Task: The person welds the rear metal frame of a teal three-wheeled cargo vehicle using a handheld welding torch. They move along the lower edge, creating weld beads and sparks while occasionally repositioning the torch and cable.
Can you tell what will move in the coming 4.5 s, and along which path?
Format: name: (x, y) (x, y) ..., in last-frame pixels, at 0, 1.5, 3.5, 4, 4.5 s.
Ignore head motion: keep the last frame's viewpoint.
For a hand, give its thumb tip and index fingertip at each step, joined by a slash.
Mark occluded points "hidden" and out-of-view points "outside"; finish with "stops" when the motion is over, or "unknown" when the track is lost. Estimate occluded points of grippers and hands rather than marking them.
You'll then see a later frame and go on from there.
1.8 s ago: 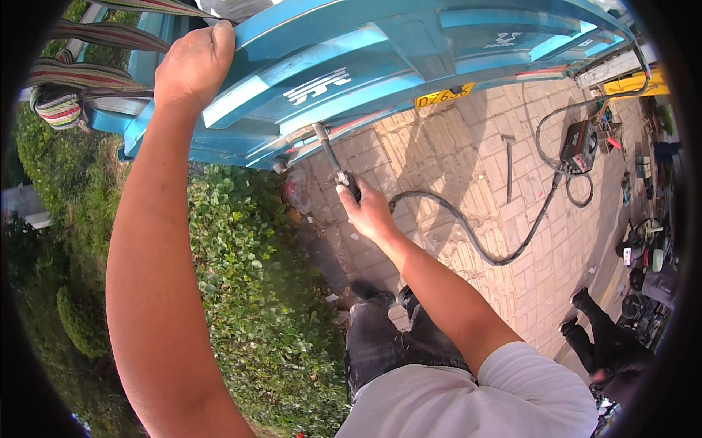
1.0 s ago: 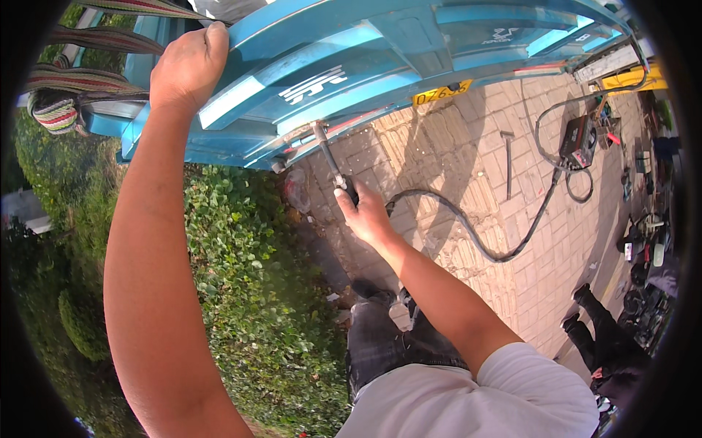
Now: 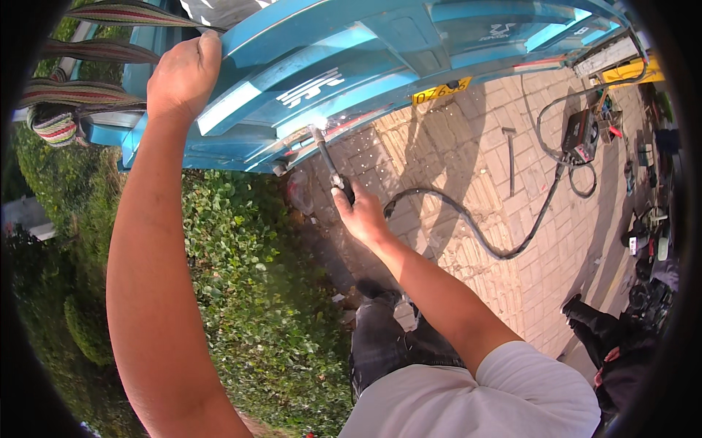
welding torch with black cable: (338, 180) (465, 311) (527, 316) (505, 300) (481, 302)
left hand: (207, 33)/(207, 54) (242, 17)/(232, 31) unknown
right hand: (335, 190)/(341, 184) (455, 312)/(457, 305) (528, 309)/(517, 305) (503, 297)/(489, 294) (477, 309)/(460, 298)

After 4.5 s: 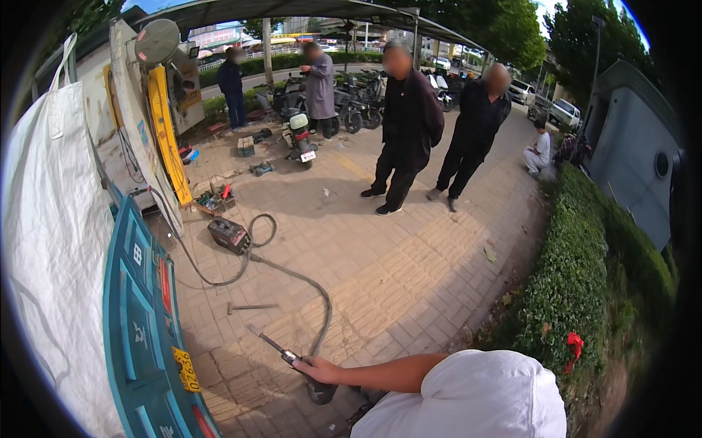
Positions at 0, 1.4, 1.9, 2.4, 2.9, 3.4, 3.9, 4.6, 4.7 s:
welding torch with black cable: (293, 358) (330, 372) (301, 372) (275, 386) (253, 435) outside outside stops
right hand: (292, 363)/(299, 371) (323, 379)/(326, 382) (296, 377)/(294, 371) (274, 395)/(276, 390) (251, 436)/outside outside outside stops

